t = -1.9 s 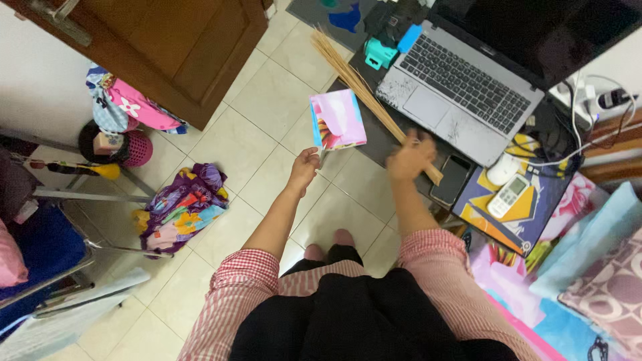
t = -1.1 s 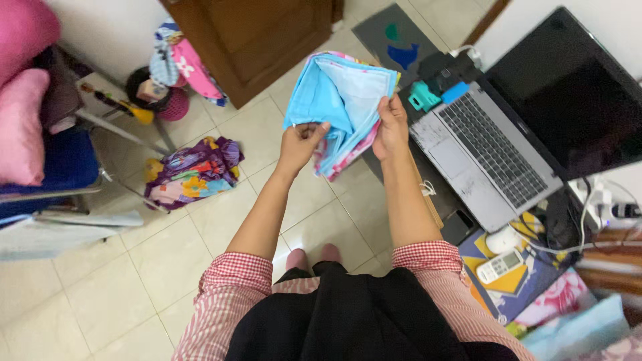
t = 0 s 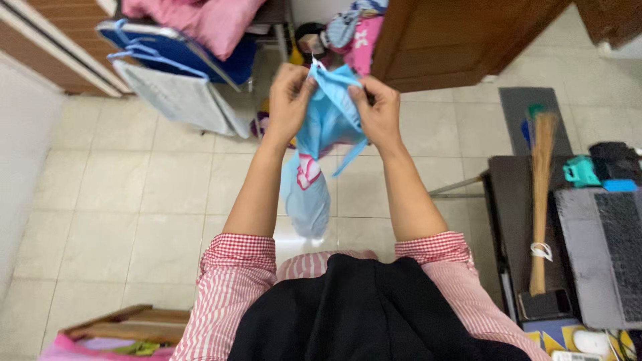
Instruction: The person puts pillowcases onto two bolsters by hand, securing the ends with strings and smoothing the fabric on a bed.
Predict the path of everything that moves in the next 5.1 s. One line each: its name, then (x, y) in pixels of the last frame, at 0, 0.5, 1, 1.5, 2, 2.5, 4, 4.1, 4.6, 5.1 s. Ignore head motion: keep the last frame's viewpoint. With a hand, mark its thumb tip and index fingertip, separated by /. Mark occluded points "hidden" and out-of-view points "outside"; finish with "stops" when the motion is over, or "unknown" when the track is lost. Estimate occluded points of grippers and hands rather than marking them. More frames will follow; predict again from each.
blue floral bolster case: (319, 140) (271, 138) (249, 130) (200, 92) (162, 51) (169, 38) hidden hidden (444, 199) (505, 341)
pink bolster: outside outside outside outside outside outside (357, 115) (372, 136) (474, 318) outside
left hand: (316, 80)/(314, 79) (233, 105)/(229, 100) (196, 114)/(204, 96) (163, 75)/(163, 57) (132, 31)/(132, 17) (143, 9)/outside (323, 130)/(348, 122) (330, 136)/(360, 131) (481, 183)/(536, 170) outside
right hand: (350, 88)/(351, 96) (293, 65)/(293, 62) (248, 73)/(252, 78) (202, 40)/(201, 46) outside/(199, 20) outside (357, 134)/(426, 100) (373, 154)/(432, 128) (441, 353)/outside outside

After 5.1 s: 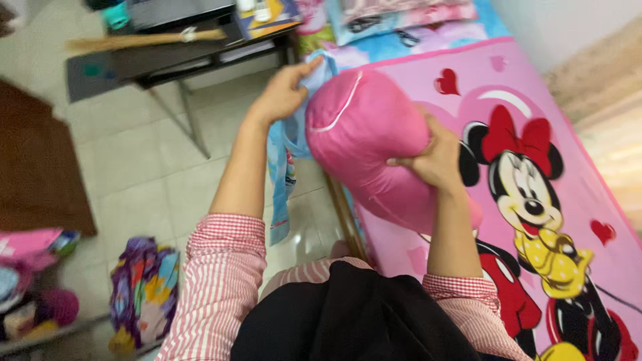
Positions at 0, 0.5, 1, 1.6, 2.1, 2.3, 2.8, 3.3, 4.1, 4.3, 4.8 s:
blue floral bolster case: (288, 140) (343, 85) (349, 101) (371, 121) (379, 109) (371, 115) (366, 127) (369, 106) (353, 110) (367, 120) (369, 118)
pink bolster: (386, 150) (395, 138) (413, 146) (426, 132) (439, 144) (427, 144) (408, 168) (427, 133) (427, 139) (422, 152) (416, 154)
left hand: (301, 92)/(321, 58) (355, 96)/(374, 80) (364, 128)/(380, 109) (364, 154)/(362, 142) (398, 138)/(395, 125) (400, 131)/(400, 120) (389, 156)/(386, 150) (377, 145)/(375, 143) (379, 106)/(380, 102) (402, 137)/(398, 137) (390, 141)/(388, 137)
right hand: (385, 165)/(410, 108) (368, 142)/(393, 105) (368, 140)/(385, 106) (408, 126)/(422, 108) (417, 152)/(430, 130) (407, 162)/(417, 134) (418, 159)/(415, 158) (415, 130)/(428, 120) (380, 158)/(389, 128) (377, 153)/(387, 135) (402, 145)/(405, 145)

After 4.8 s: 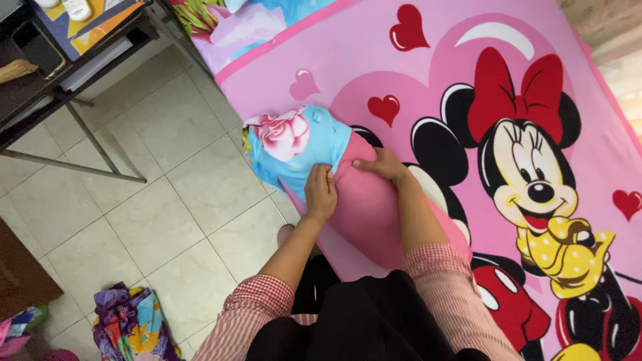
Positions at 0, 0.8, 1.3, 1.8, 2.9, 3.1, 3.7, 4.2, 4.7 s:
blue floral bolster case: (296, 145) (282, 138) (280, 135) (290, 154) (299, 75) (293, 76) (277, 76) (286, 83) (266, 96)
pink bolster: (371, 196) (374, 183) (362, 181) (410, 193) (351, 164) (341, 161) (342, 147) (351, 155) (325, 164)
left hand: (333, 172)/(329, 167) (329, 180)/(329, 177) (237, 112)/(228, 115) (219, 94)/(238, 82) (349, 154)/(348, 149) (316, 157)/(314, 145) (297, 138)/(297, 129) (352, 144)/(348, 139) (302, 174)/(297, 171)
right hand: (354, 166)/(361, 154) (328, 180)/(333, 155) (322, 185)/(316, 147) (381, 189)/(371, 151) (346, 152)/(351, 134) (359, 147)/(361, 135) (316, 154)/(333, 112) (332, 148)/(341, 127) (361, 140)/(357, 141)

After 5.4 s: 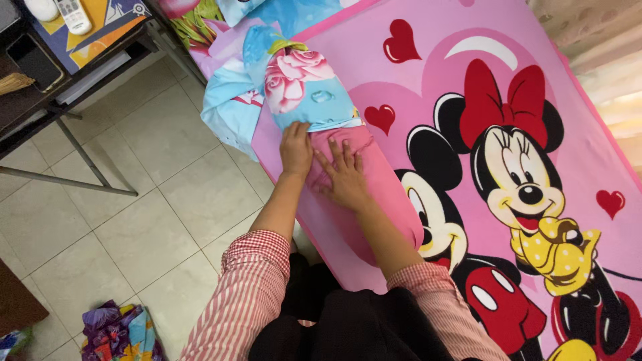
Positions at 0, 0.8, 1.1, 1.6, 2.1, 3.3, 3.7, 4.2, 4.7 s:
blue floral bolster case: (281, 88) (284, 95) (289, 96) (298, 110) (292, 97) (287, 125) (304, 109) (350, 99) (359, 69)
pink bolster: (346, 160) (339, 158) (340, 148) (349, 156) (353, 146) (323, 174) (353, 162) (402, 144) (381, 140)
left hand: (308, 136)/(308, 127) (321, 174)/(315, 161) (309, 160)/(297, 150) (340, 178)/(335, 182) (334, 167)/(333, 152) (311, 202)/(296, 196) (344, 193)/(339, 175) (366, 183)/(357, 158) (395, 143)/(397, 143)
right hand: (321, 191)/(321, 156) (359, 157)/(369, 141) (325, 192)/(324, 165) (343, 174)/(345, 152) (358, 154)/(381, 121) (356, 172)/(374, 155) (339, 158)/(350, 135) (401, 164)/(441, 141) (405, 150)/(425, 136)

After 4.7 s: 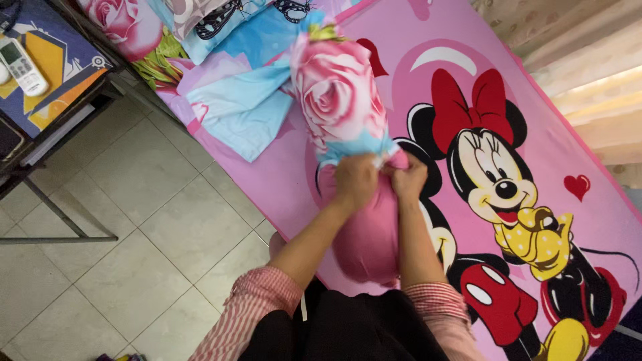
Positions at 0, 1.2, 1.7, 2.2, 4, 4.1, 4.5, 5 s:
blue floral bolster case: (326, 98) (335, 84) (360, 90) (361, 111) outside outside outside (390, 294)
pink bolster: (356, 160) (340, 143) (361, 151) (362, 157) (355, 240) (358, 237) (383, 243) (394, 222)
left hand: (369, 165)/(371, 163) (390, 199)/(385, 197) (324, 168)/(332, 144) (330, 206)/(335, 190) (142, 360)/(145, 343) outside/(93, 356) unknown
right hand: (380, 168)/(396, 152) (358, 181)/(364, 177) (388, 200)/(403, 189) (366, 198)/(384, 180) outside outside outside (380, 298)/(446, 291)

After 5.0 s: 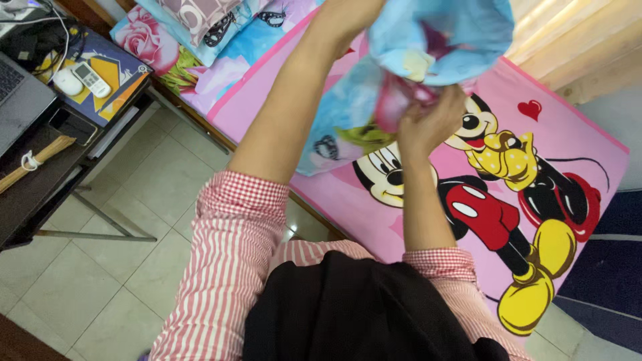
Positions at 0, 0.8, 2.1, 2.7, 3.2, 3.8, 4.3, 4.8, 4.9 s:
blue floral bolster case: (401, 85) (421, 91) (426, 94) (409, 93) (403, 91) (404, 80) (415, 85) stops
pink bolster: (396, 95) (422, 79) (417, 87) stops
right hand: (397, 93)/(429, 63) (342, 105)/(347, 87) (329, 95)/(330, 97) (334, 90)/(332, 80) (325, 93)/(329, 76) (315, 69)/(321, 66) (308, 39)/(314, 58) (291, 14)/(306, 33) (314, 6)/(317, 27)

